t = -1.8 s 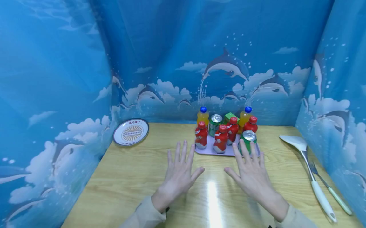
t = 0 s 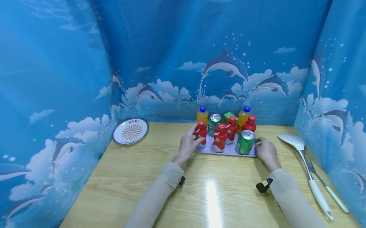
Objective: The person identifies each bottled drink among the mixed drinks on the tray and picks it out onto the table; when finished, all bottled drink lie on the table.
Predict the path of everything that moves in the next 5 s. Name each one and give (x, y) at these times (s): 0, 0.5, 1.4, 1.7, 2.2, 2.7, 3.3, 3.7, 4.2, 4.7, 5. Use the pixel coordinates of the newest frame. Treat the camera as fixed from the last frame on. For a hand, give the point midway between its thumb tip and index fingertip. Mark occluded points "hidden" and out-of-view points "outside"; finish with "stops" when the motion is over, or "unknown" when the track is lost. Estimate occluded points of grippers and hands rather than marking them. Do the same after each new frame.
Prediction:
small red drink bottle: (201, 133) (202, 134) (186, 123) (180, 120) (172, 117) (168, 116) stops
left hand: (201, 131) (202, 131) (186, 120) (180, 117) (171, 115) (166, 115) (165, 115) (162, 110) (182, 107) (210, 122) (217, 130)

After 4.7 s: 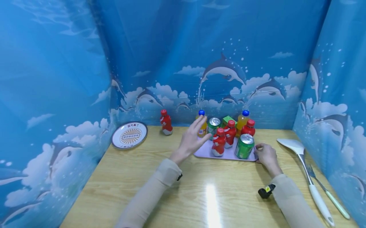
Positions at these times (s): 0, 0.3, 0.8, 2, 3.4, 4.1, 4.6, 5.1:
small red drink bottle: (218, 142) (218, 142) (218, 142) (213, 134) (167, 127) (158, 131) stops
left hand: (209, 125) (216, 133) (220, 138) (213, 131) (165, 123) (156, 127) (155, 127) (153, 124)

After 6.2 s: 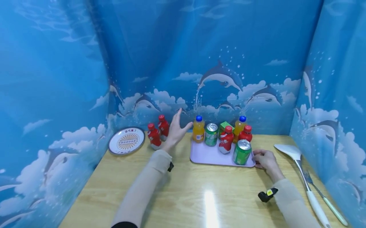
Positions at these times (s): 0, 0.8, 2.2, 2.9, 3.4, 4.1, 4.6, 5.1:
orange drink bottle with blue cap: (198, 129) (199, 130) (196, 127) (193, 123) (183, 122) (179, 127) stops
left hand: (186, 115) (200, 123) (198, 120) (191, 115) (183, 116) (179, 119) (179, 120) (178, 114)

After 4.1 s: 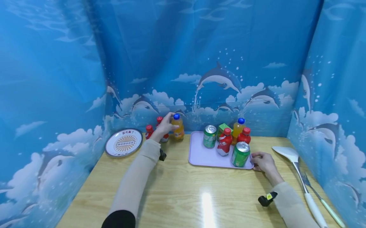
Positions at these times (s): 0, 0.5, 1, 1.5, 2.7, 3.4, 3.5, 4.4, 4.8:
small red drink bottle: (225, 142) (225, 142) (225, 142) (225, 142) (225, 142) (228, 141) (228, 141) (224, 135) (225, 133)
left hand: (178, 121) (178, 122) (177, 115) (202, 115) (226, 138) (230, 140) (230, 139) (226, 132) (225, 128)

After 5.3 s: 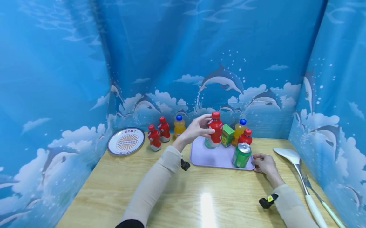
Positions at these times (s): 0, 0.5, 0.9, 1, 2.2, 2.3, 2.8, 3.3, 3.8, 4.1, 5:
small red drink bottle: (215, 129) (195, 126) (185, 126) (181, 128) (170, 136) stops
left hand: (215, 123) (195, 120) (183, 121) (180, 123) (170, 131) (170, 132) (169, 131) (170, 122) (201, 114) (222, 120) (247, 134)

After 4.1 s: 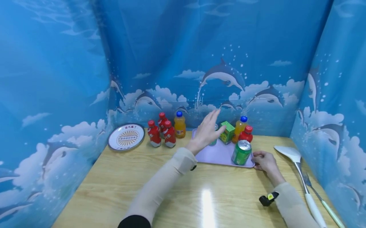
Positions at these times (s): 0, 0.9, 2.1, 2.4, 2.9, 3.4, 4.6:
small red drink bottle: (246, 136) (246, 136) (247, 135) (249, 135) (253, 130) (250, 124) (219, 120)
left hand: (223, 118) (248, 131) (249, 133) (252, 132) (257, 124) (254, 115) (220, 108)

